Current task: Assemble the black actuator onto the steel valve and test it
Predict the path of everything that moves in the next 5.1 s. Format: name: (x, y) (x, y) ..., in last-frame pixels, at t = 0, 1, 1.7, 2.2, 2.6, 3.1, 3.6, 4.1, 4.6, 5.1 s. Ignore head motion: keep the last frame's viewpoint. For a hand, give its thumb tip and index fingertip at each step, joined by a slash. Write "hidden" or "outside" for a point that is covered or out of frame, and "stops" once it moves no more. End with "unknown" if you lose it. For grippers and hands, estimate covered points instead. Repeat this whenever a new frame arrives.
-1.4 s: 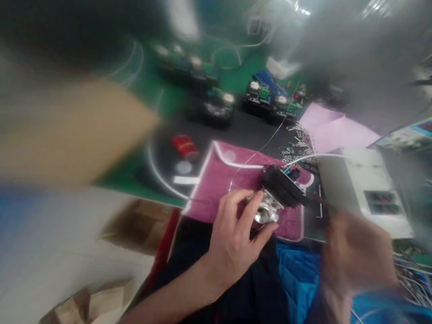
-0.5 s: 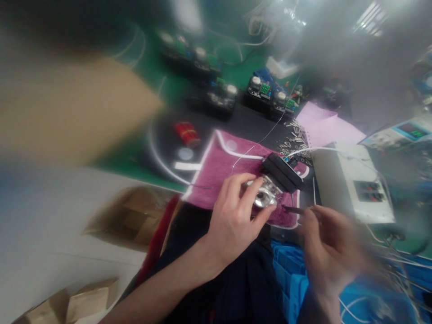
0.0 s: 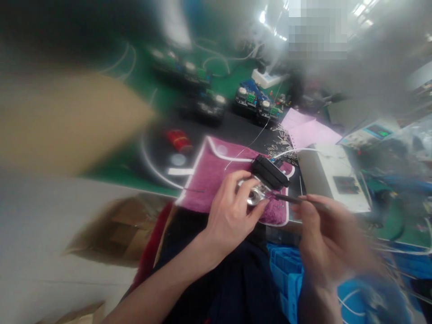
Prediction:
short flat wrench: (292, 200) (294, 204) (287, 205) (285, 200) (281, 204) (285, 201) (285, 200) (284, 207) (286, 201) (286, 202)
left hand: (264, 200)/(259, 182) (270, 201)/(252, 166) stops
right hand: (304, 205)/(309, 201) (307, 222)/(310, 219) (302, 214)/(308, 213) (298, 209)/(301, 208) (289, 213)/(290, 208) (294, 212)/(294, 207) (291, 210)/(291, 205) (291, 219)/(291, 211) (294, 214)/(295, 205) (294, 215)/(296, 206)

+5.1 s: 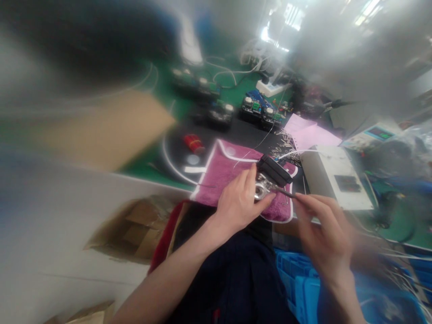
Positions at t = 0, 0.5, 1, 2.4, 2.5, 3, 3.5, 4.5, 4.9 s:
short flat wrench: (288, 194) (286, 193) (286, 196) (287, 193) (288, 192) (285, 197) (287, 199) (289, 206) (289, 206)
right hand: (296, 207)/(296, 197) (291, 203)/(291, 195) (291, 207)/(290, 198) (296, 203)/(299, 194) (295, 203)/(300, 193) (285, 203)/(290, 195) (291, 209)/(295, 202) (293, 211)/(296, 204) (286, 210)/(292, 205)

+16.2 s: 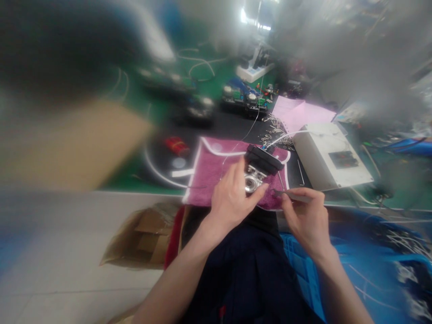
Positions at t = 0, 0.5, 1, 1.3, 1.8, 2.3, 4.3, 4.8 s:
short flat wrench: (290, 195) (289, 195) (291, 194) (291, 194) (287, 192) (286, 192) (298, 179) (298, 179)
left hand: (266, 186)/(244, 157) (266, 186)/(244, 157) (261, 182)/(248, 172) (261, 183)/(247, 170) (264, 186)/(250, 171) (262, 186)/(251, 171) unknown
right hand: (283, 198)/(294, 192) (282, 198)/(293, 193) (284, 198)/(295, 192) (285, 198)/(295, 192) (283, 197)/(293, 191) (283, 197)/(293, 190) outside unknown

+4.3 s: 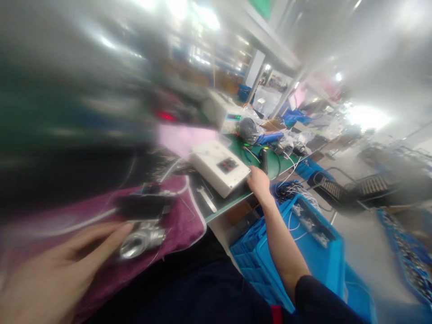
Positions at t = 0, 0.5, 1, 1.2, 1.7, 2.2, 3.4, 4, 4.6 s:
steel valve with black actuator: hidden (141, 227) (138, 229) (140, 227) (141, 226) (136, 227) (137, 227) (129, 236) (138, 245)
long shiny steel wrench: hidden hidden (218, 200) (166, 230) (148, 234) (111, 240) (113, 239) (71, 219) (15, 249)

